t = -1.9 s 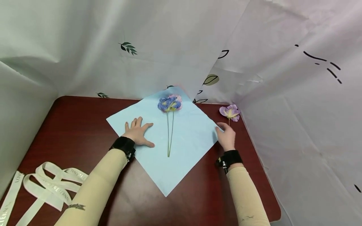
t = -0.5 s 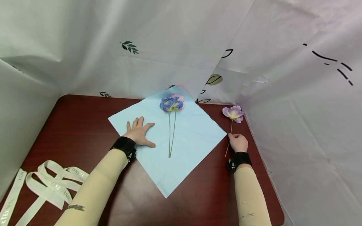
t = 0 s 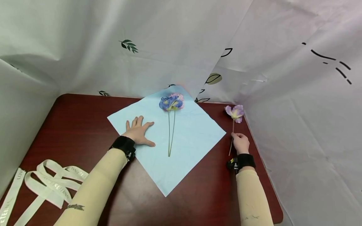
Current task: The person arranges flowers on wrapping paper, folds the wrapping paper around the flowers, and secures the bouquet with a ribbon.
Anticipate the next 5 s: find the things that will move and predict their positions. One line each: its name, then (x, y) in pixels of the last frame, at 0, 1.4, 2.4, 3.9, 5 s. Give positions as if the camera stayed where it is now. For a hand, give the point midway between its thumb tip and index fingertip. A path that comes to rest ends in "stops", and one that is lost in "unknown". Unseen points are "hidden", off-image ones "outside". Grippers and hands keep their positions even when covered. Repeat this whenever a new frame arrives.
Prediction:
purple artificial flower: (234, 118) (188, 103) (182, 103) (186, 101) (179, 109)
right hand: (236, 134) (182, 125) (176, 119) (182, 116) (176, 122)

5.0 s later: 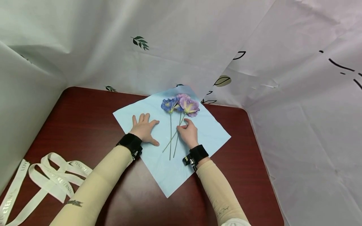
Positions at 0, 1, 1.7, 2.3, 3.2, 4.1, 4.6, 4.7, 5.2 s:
purple artificial flower: (187, 110) (190, 105) (190, 106) (196, 119) stops
blue artificial flower: (170, 110) (173, 106) (174, 106) (177, 118) stops
blue and pink wrapping paper: (172, 138) (172, 138) (172, 138) (172, 138) (172, 143) (173, 146) (174, 143) (174, 140) (174, 140)
left hand: (159, 133) (174, 123) (173, 122) (161, 144) (151, 169) (145, 161) (145, 162) (145, 163) (143, 160)
right hand: (182, 122) (184, 118) (185, 119) (186, 149) (198, 173) (204, 171) (207, 174) stops

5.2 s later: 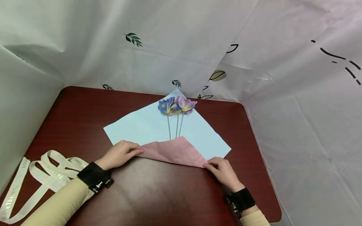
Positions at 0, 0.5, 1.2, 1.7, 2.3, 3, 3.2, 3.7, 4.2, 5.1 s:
left hand: (140, 155) (136, 150) (161, 165) (161, 168) (161, 169) (160, 170) (160, 169) (154, 169) (151, 169) (142, 167)
right hand: (206, 168) (207, 167) (208, 166) (208, 166) (205, 158) (159, 176) (162, 174) (176, 175) (191, 176) (205, 175)

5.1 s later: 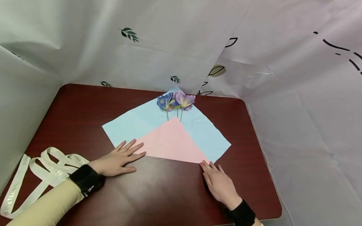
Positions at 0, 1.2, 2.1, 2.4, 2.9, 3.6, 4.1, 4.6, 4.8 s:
left hand: (140, 164) (131, 163) (131, 161) (141, 159) (160, 149) (158, 142) (164, 140) (142, 176) (156, 159)
right hand: (203, 172) (190, 157) (159, 167) (162, 168) (164, 168) (159, 159) (163, 161) (166, 165) (165, 165)

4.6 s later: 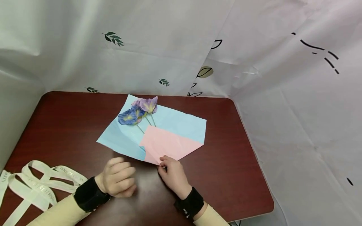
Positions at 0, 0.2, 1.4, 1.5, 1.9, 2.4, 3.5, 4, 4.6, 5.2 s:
left hand: (132, 183) (147, 163) (162, 157) (162, 157) (160, 151) (159, 152) (140, 141) (137, 139) stops
right hand: (159, 168) (158, 168) (164, 157) (165, 157) (165, 160) (165, 160) (168, 156) (167, 156) (169, 154) (170, 153)

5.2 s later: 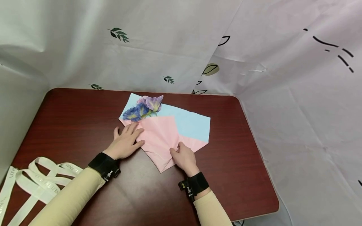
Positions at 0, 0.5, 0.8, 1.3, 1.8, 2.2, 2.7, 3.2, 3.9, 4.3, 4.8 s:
left hand: (143, 136) (145, 135) (165, 153) (167, 158) (168, 158) (156, 152) (137, 133) (149, 137) (168, 155) (167, 158) (167, 158)
right hand: (174, 152) (175, 151) (175, 150) (177, 145) (163, 160) (166, 161) (167, 161) (168, 154) (182, 150) (183, 148) (185, 146)

